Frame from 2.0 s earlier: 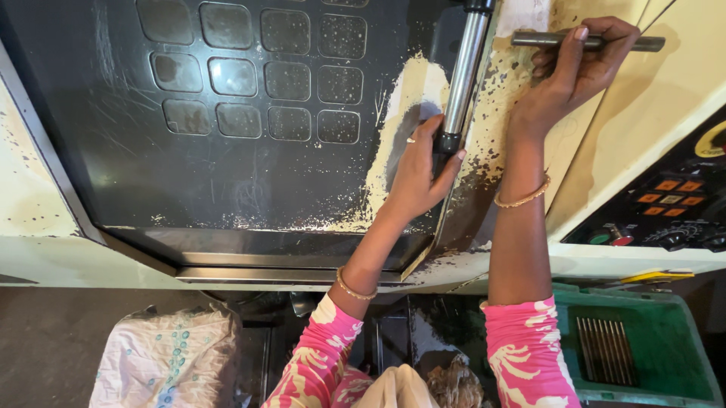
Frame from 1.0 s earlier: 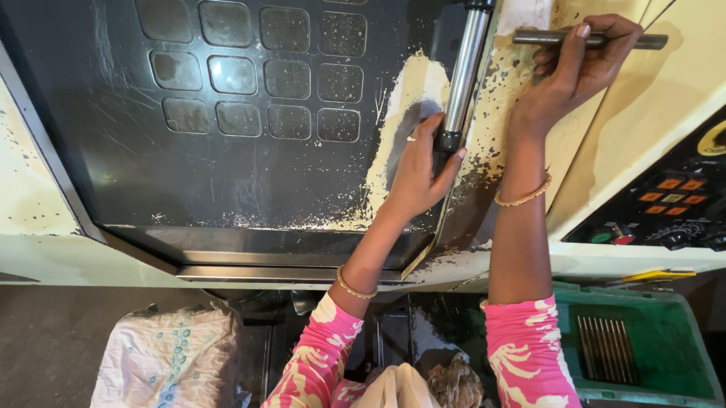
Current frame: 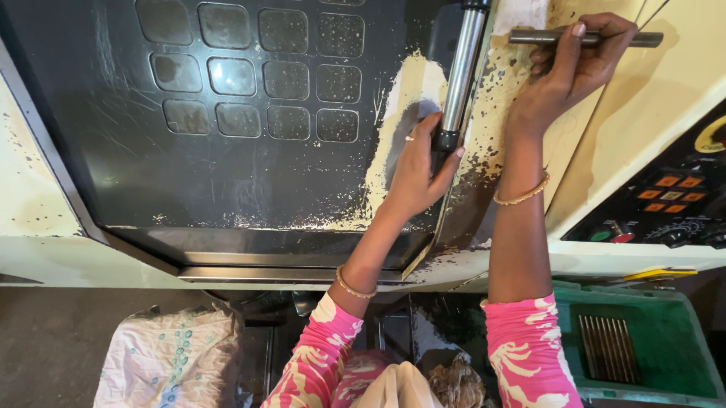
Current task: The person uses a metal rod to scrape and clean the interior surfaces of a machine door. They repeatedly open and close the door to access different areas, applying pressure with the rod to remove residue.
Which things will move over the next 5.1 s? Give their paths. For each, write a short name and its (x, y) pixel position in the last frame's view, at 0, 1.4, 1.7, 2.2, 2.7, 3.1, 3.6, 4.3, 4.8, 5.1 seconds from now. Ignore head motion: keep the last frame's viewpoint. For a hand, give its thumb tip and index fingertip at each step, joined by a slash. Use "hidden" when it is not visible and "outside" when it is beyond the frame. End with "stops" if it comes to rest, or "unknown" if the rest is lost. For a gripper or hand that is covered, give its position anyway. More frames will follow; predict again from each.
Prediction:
dark metal rod: (585, 39) (587, 39) (586, 40) (584, 39) (585, 38) (584, 38) (585, 38) (585, 40) (584, 40) (572, 48)
right hand: (583, 24)/(585, 31) (585, 25)/(586, 34) (583, 24)/(585, 33) (581, 23)/(585, 31) (581, 24)/(584, 31) (583, 23)/(583, 32) (582, 23)/(584, 32) (579, 28)/(586, 32) (588, 38)/(593, 36) (593, 48)/(577, 58)

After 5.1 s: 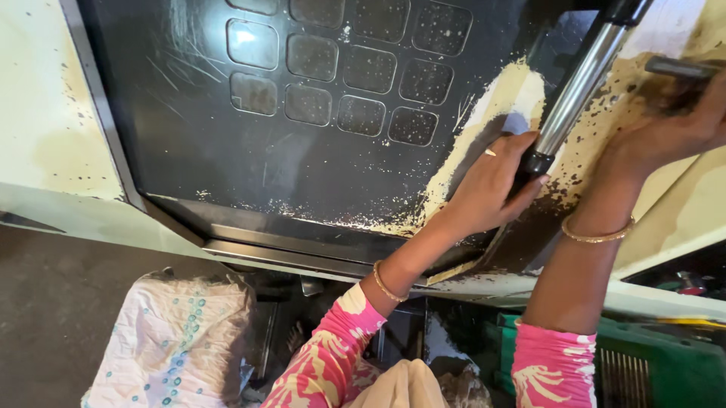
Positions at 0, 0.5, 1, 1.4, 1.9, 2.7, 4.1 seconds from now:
dark metal rod: (698, 71) (705, 69) (691, 61) (690, 60) (677, 48) (701, 38) (712, 54)
left hand: (542, 179)/(534, 132) (539, 175)/(534, 132) (536, 175)/(532, 131) (537, 175)/(531, 135) (457, 74)/(461, 10) (442, 57)/outside (443, 55)/outside
right hand: outside/(700, 83) outside/(716, 80) (722, 67)/(694, 77) (725, 59)/(692, 75) (708, 47)/(692, 47) (706, 46)/(690, 50) (691, 35)/(695, 30)

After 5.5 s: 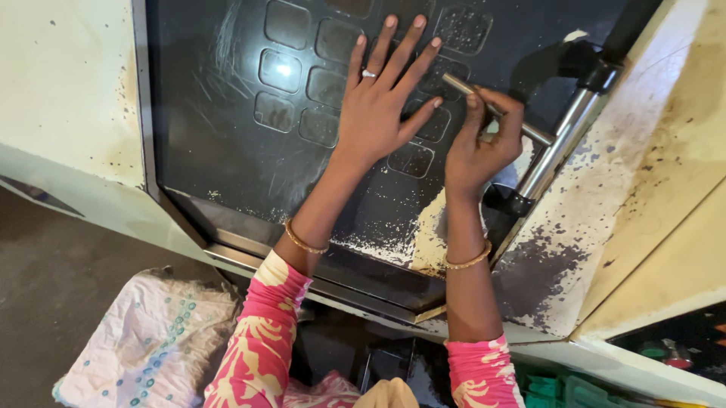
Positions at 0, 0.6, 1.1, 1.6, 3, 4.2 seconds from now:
right hand: (473, 94)/(481, 93) (473, 95)/(481, 94) (473, 94)/(481, 95) (474, 94)/(481, 94) (473, 93)/(480, 94) (492, 107)/(500, 102)

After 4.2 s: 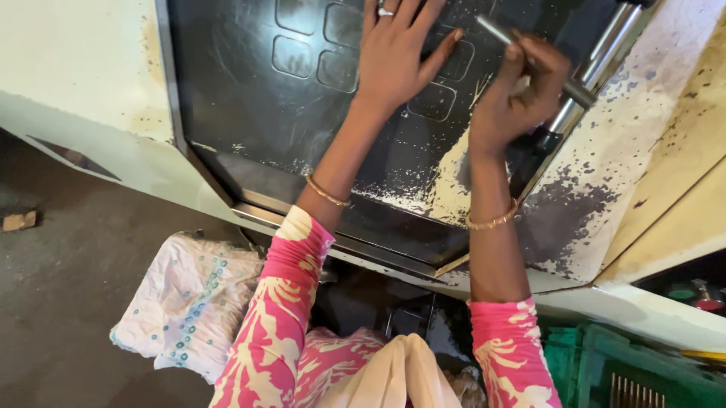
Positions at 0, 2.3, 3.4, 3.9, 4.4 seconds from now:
dark sliding machine door with windows and handle: (379, 108) (212, 38) (252, 43) (254, 57) (254, 57)
dark metal rod: (535, 61) (522, 112) (391, 52) (393, 65) hidden
metal rod with shiny machined end: hidden hidden hidden (394, 43) (412, 54)
left hand: (457, 32)/outside (290, 30)/(280, 8) (257, 33)/(240, 18) (247, 38)/(233, 21) (244, 38)/(229, 23)
right hand: (517, 48)/(526, 44) (499, 93)/(511, 72) (378, 77)/(402, 44) (391, 37)/(392, 38) (414, 48)/(419, 50)

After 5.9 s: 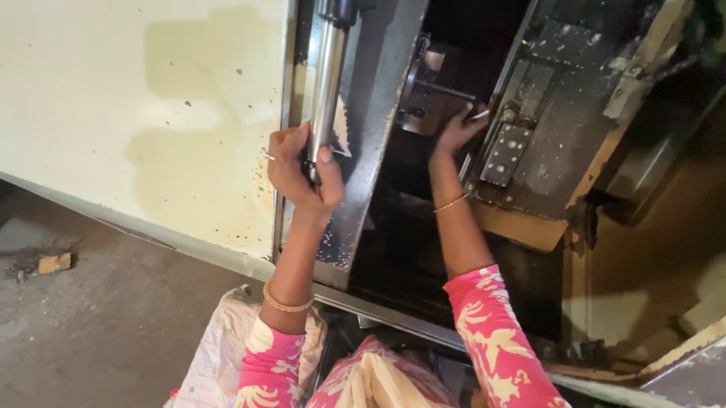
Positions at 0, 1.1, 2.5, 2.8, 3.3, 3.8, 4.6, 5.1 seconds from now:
dark sliding machine door with windows and handle: (318, 153) (318, 153) (306, 169) (307, 185) (318, 176) (443, 217) (505, 235) (496, 238)
dark metal rod: (444, 90) (428, 82) hidden hidden hidden hidden hidden hidden
metal rod with shiny machined end: (476, 117) (448, 107) (446, 302) outside outside outside outside (544, 398)
left hand: (324, 144)/(303, 126) (322, 142)/(302, 121) (326, 123)/(322, 127) (336, 122)/(341, 125) (479, 152)/(465, 158) (668, 234)/(633, 222) (725, 305)/(703, 248) (702, 289)/(695, 244)
right hand: (472, 100)/(489, 99) (429, 115)/(452, 84) (455, 316)/(441, 293) (633, 394)/(645, 381) outside outside outside (522, 385)/(553, 386)

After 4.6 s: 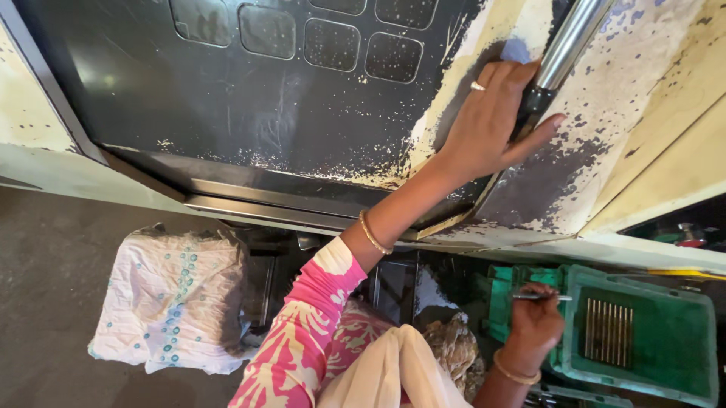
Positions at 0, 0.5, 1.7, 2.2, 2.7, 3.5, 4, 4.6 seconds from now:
metal rod with shiny machined end: (540, 297) (468, 277) (436, 242) (420, 231) (400, 251) (396, 255) (391, 250) (410, 264)
small flat metal gauge: hidden hidden (412, 232) (374, 214) (371, 231) (363, 233) (378, 238) (369, 226)
left hand: (562, 124)/(536, 65) (545, 115)/(530, 63) (422, 186)/(416, 176) (360, 196)/(368, 211) (358, 201)/(365, 224) (351, 205)/(357, 231) (367, 212)/(372, 237) (359, 200)/(363, 227)
right hand: (557, 293)/(555, 293) (449, 270)/(476, 265) (414, 254)/(428, 222) (406, 239)/(414, 221) (394, 250)/(388, 237) (402, 257)/(384, 247) (407, 256)/(392, 246) (419, 264)/(405, 257)

